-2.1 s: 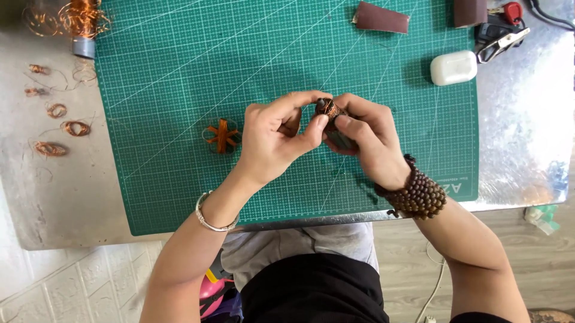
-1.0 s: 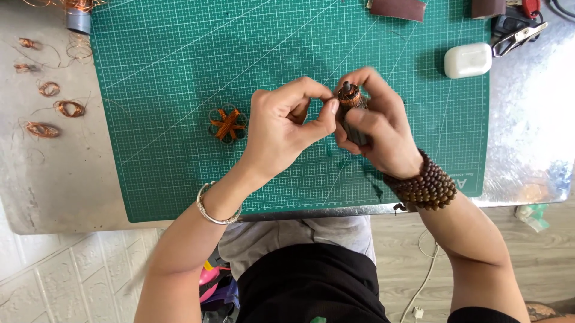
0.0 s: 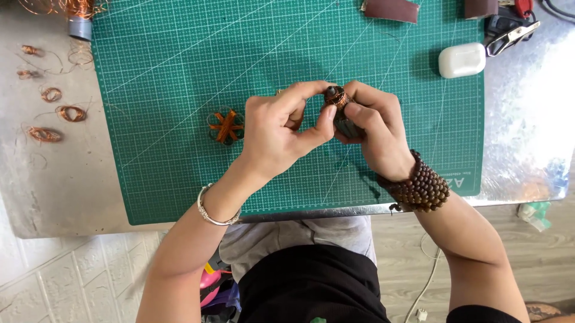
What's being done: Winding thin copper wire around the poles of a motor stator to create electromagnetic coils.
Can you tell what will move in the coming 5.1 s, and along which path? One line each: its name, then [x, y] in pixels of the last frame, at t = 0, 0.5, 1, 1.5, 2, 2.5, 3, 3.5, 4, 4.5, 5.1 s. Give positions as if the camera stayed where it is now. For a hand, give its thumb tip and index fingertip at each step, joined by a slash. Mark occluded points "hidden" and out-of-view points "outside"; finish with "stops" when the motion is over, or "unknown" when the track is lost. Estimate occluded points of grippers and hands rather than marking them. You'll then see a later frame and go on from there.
dark motor armature with copper windings: [342, 113] [349, 116] [334, 116] [343, 115] [343, 124] [340, 118] [344, 125] [349, 125] [348, 127] [345, 133] [339, 118]
left hand: [332, 107]/[333, 86] [330, 109]/[338, 94] [323, 107]/[330, 86] [328, 110]/[336, 89] [333, 117]/[338, 95] [329, 108]/[331, 93] [333, 115]/[337, 102] [331, 114]/[333, 104] [329, 115]/[337, 104] [331, 124]/[348, 108] [329, 108]/[334, 92]
right hand: [347, 108]/[333, 120] [353, 109]/[334, 122] [341, 109]/[316, 123] [344, 112]/[335, 127] [347, 115]/[328, 130] [345, 111]/[333, 121] [346, 114]/[331, 130] [349, 111]/[332, 136] [350, 111]/[330, 138] [349, 115]/[326, 148] [337, 112]/[327, 124]

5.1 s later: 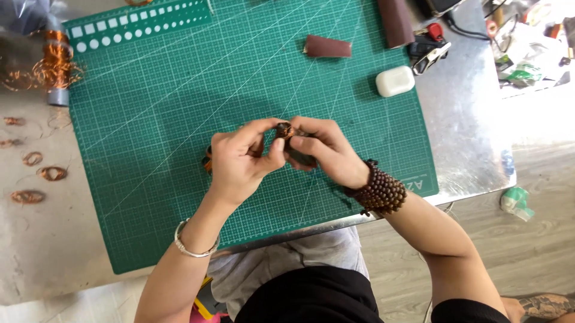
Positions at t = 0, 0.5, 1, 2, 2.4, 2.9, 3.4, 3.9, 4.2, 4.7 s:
dark motor armature with copper windings: [294, 144] [300, 147] [294, 140] [289, 137] [296, 134] [299, 136] [303, 142] [298, 156] [289, 142] [296, 145]
left hand: [283, 137]/[285, 124] [286, 141]/[288, 129] [279, 136]/[279, 124] [281, 133]/[284, 116] [280, 132]/[277, 131] [282, 134]/[285, 136] [286, 137]/[286, 137] [286, 148]/[296, 131] [281, 136]/[286, 121] [286, 139]/[290, 124]
right hand: [290, 140]/[285, 151] [301, 141]/[293, 157] [286, 144]/[282, 134] [289, 129]/[284, 149] [295, 129]/[292, 144] [299, 130]/[289, 141] [303, 132]/[289, 151] [305, 139]/[287, 174] [293, 137]/[284, 149] [300, 134]/[282, 149]

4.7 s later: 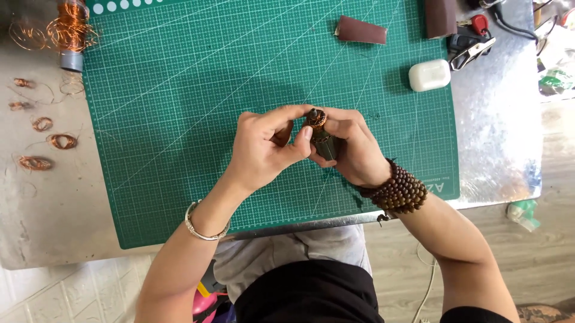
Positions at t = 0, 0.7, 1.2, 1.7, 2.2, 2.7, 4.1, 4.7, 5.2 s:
dark motor armature with copper windings: [321, 135] [322, 129] [325, 142] [319, 131] [325, 134] [325, 143] [338, 131] [363, 135] [386, 151]
star-shaped spool of copper wire: hidden hidden hidden hidden hidden hidden hidden [267, 131] [229, 126]
left hand: [312, 128]/[317, 112] [308, 118]/[312, 106] [313, 133]/[322, 116] [309, 125]/[309, 111] [307, 124]/[313, 114] [310, 133]/[322, 118] [284, 109]/[286, 116] [267, 97]/[270, 100] [189, 92]/[193, 94]
right hand: [326, 124]/[305, 138] [326, 119]/[311, 132] [330, 134]/[305, 146] [319, 126]/[302, 130] [327, 123]/[307, 135] [336, 126]/[308, 156] [341, 122]/[320, 131] [376, 129]/[330, 112] [403, 151]/[355, 149]

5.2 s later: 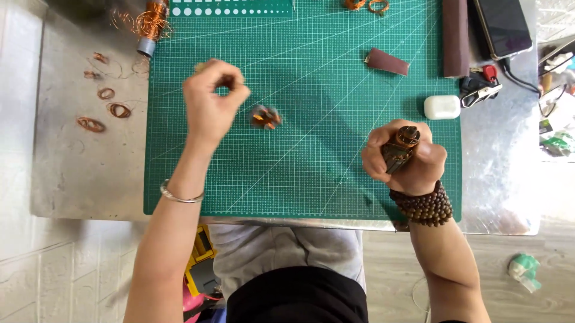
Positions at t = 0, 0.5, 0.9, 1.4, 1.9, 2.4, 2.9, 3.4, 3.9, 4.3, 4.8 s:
dark motor armature with copper windings: [400, 149] [384, 137] [385, 134] [369, 138] [369, 134] [368, 128] [369, 133] [348, 128] [355, 132] [354, 139] [351, 131]
star-shaped spool of copper wire: [266, 117] [233, 100] stops
left hand: [240, 83]/[244, 84] [220, 91]/[225, 92] [220, 95]/[225, 95] [357, 140]/[353, 119] [357, 123]/[355, 120] [351, 119]/[352, 121] [361, 118]/[369, 111] [344, 115]/[353, 107] [352, 123]/[355, 109] [349, 128]/[355, 118] [344, 123]/[349, 109]
right hand: [413, 151]/[373, 145] [397, 132]/[361, 132] [399, 128]/[361, 124] [380, 120]/[350, 144] [375, 116]/[362, 142] [373, 117]/[357, 128] [378, 122]/[349, 132] [357, 121]/[327, 109] [362, 125]/[334, 122] [364, 129]/[331, 132] [357, 124]/[343, 133]

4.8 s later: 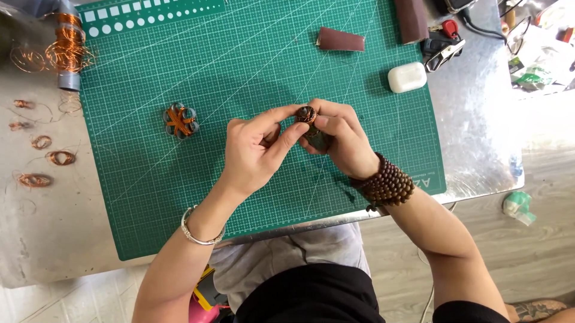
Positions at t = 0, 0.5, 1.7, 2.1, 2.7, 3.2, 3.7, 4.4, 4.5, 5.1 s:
left hand: [302, 125]/[303, 109] [298, 127]/[302, 114] [297, 126]/[300, 106] [295, 126]/[303, 117] [288, 130]/[292, 131] [281, 120]/[288, 121] [290, 123]/[293, 125] [297, 131]/[297, 119] [297, 131]/[300, 115] [296, 127]/[296, 109]
right hand: [317, 121]/[305, 133] [314, 125]/[287, 125] [309, 128]/[297, 130] [317, 127]/[301, 137] [306, 136]/[289, 127] [300, 131]/[297, 116] [308, 127]/[306, 110] [317, 128]/[305, 116] [322, 130]/[306, 116] [309, 127]/[298, 135]

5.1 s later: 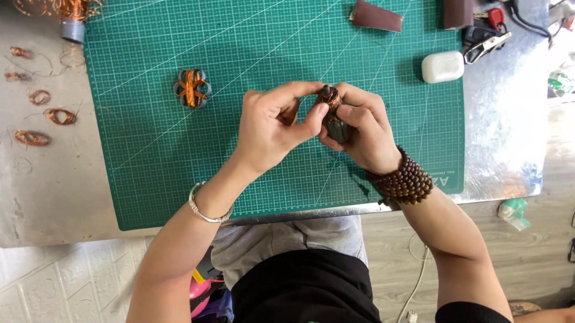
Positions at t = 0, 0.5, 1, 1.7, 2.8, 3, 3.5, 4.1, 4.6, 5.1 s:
dark motor armature with copper windings: [334, 116] [342, 126] [332, 111] [339, 123] [328, 114] [332, 120] [320, 107] [327, 105] [326, 115] [339, 118]
left hand: [325, 108]/[328, 88] [326, 119]/[336, 99] [320, 105]/[324, 86] [320, 111]/[330, 96] [309, 104]/[315, 90] [311, 109]/[317, 93] [304, 96]/[317, 79] [300, 89]/[316, 81] [309, 96]/[328, 86] [322, 107]/[336, 91]
right hand: [338, 110]/[325, 117] [352, 119]/[315, 127] [327, 111]/[318, 106] [347, 117]/[306, 104] [335, 130]/[306, 116] [347, 130]/[307, 130] [335, 110]/[306, 101] [333, 112]/[311, 100] [340, 114]/[296, 114] [352, 113]/[314, 120]

